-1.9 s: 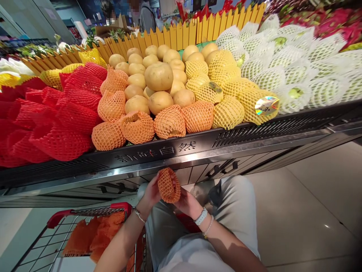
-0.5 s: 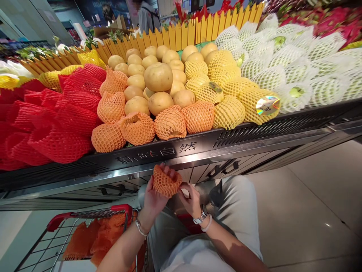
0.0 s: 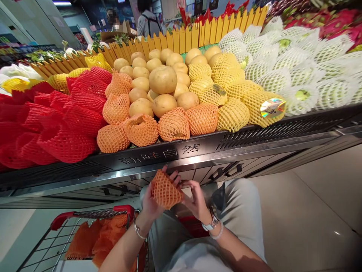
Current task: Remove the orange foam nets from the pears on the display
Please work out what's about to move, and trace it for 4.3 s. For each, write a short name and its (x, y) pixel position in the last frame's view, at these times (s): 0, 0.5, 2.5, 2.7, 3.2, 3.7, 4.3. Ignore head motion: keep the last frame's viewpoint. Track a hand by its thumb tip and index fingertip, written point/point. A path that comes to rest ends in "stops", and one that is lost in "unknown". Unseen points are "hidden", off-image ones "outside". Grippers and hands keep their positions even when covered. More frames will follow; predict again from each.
orange foam net: (166, 190) (183, 192) (165, 180) (167, 181) (173, 188) (176, 188) (171, 192)
yellow-brown pear: (163, 79) (163, 79) (165, 79) (186, 93) (186, 177) (184, 184) (177, 190)
right hand: (181, 199)/(184, 185) (197, 191)/(193, 192) (159, 85)/(166, 54) (179, 116)/(201, 69) (189, 179)/(190, 166) (188, 184)/(185, 173) (184, 179)/(177, 177)

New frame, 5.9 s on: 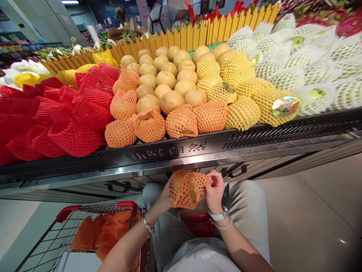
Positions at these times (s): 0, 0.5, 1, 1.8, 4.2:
orange foam net: (188, 189) (189, 183) (189, 179) (194, 184) (182, 185)
yellow-brown pear: (184, 190) (184, 184) (187, 180) (195, 184) (185, 185)
right hand: (203, 179)/(207, 176) (200, 176)/(196, 181) (213, 183)/(201, 164) (207, 173)/(197, 170) (215, 190)/(197, 170)

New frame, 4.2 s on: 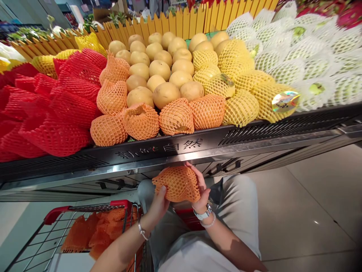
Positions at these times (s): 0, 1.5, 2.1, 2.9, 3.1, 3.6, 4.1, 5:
orange foam net: (177, 184) (179, 180) (168, 180) (168, 182) (167, 183) (184, 174) (178, 183) (160, 174)
yellow-brown pear: (180, 184) (179, 181) (170, 181) (172, 182) (171, 182) (186, 175) (178, 184) (160, 174)
left hand: (165, 183)/(166, 179) (186, 195)/(168, 168) (157, 176)/(169, 173) unknown
right hand: (210, 188)/(192, 168) (187, 172)/(180, 173) (176, 198)/(180, 173) (185, 168)/(176, 161) (195, 171)/(184, 159) (198, 169)/(187, 162) (186, 169)/(174, 171) (187, 175)/(182, 162)

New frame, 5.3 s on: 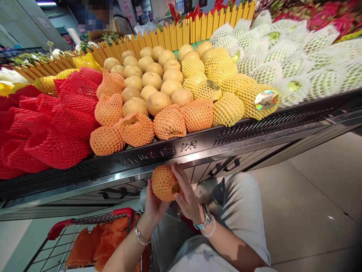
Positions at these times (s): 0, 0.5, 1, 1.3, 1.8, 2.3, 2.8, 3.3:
orange foam net: (165, 183) (169, 186) (169, 188) (179, 185) (178, 187) (160, 180) (72, 181) (58, 176)
yellow-brown pear: (165, 183) (171, 187) (171, 188) (179, 185) (178, 187) (164, 180) (82, 179) (66, 174)
yellow-brown pear: (135, 107) (135, 107) (135, 107) (135, 107) (135, 107) (135, 107) (135, 107) (129, 113)
left hand: (152, 177)/(164, 174) (153, 178)/(169, 176) (170, 194)/(158, 178) (185, 206)/(164, 174) (185, 206)/(162, 178) (178, 201)/(155, 174) (100, 193)/(79, 172) (87, 183)/(57, 172)
right hand: (177, 193)/(174, 167) (178, 196)/(177, 175) (189, 178)/(174, 169) (187, 175)/(171, 173) (184, 178)/(174, 167) (184, 173)/(177, 156) (151, 134)/(128, 130) (129, 111)/(124, 114)

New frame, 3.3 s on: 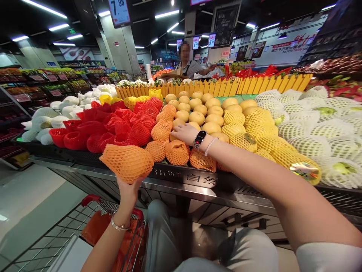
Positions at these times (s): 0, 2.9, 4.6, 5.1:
left hand: (142, 175)/(125, 160) outside/(52, 241) unknown

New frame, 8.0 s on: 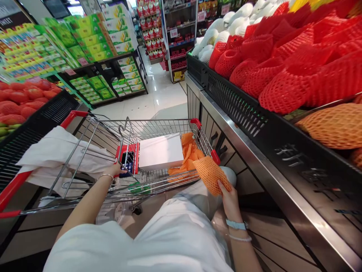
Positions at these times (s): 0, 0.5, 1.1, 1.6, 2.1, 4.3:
orange foam net: (212, 175) (212, 177) (218, 176) (248, 193) (250, 205) hidden
right hand: (218, 180)/(217, 177) (218, 183)/(218, 179) (225, 183)/(220, 181) (256, 202)/(250, 202) (265, 208)/(266, 204) unknown

